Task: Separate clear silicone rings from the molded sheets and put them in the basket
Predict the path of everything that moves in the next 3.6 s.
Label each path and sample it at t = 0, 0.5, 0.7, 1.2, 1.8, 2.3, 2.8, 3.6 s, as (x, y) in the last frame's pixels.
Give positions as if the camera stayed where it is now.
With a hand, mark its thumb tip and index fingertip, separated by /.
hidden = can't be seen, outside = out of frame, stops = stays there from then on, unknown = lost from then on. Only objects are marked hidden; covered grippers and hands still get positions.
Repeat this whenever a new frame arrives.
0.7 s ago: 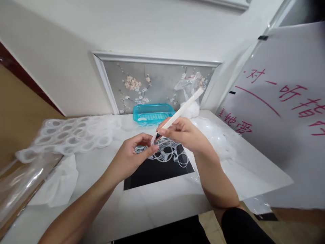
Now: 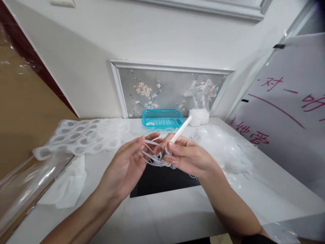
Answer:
white-handled craft knife: (178, 134) (180, 140) (179, 132) (153, 150) hidden hidden hidden hidden
bunch of clear silicone rings: (154, 153) (161, 162) (154, 144) (159, 148) (165, 152) (176, 157) (177, 162) (176, 163)
left hand: (145, 137)/(152, 141) (167, 155)/(157, 148) (155, 144)/(153, 132) (142, 138)/(140, 127) (160, 165)/(173, 158) (170, 175)/(174, 148) (170, 174)/(173, 149) (168, 171)/(173, 158)
right hand: (170, 145)/(166, 148) (171, 157)/(163, 162) (165, 146)/(161, 148) (155, 142)/(158, 139) (178, 134)/(158, 137) (192, 128)/(168, 129) (191, 128)/(167, 131) (184, 130)/(162, 132)

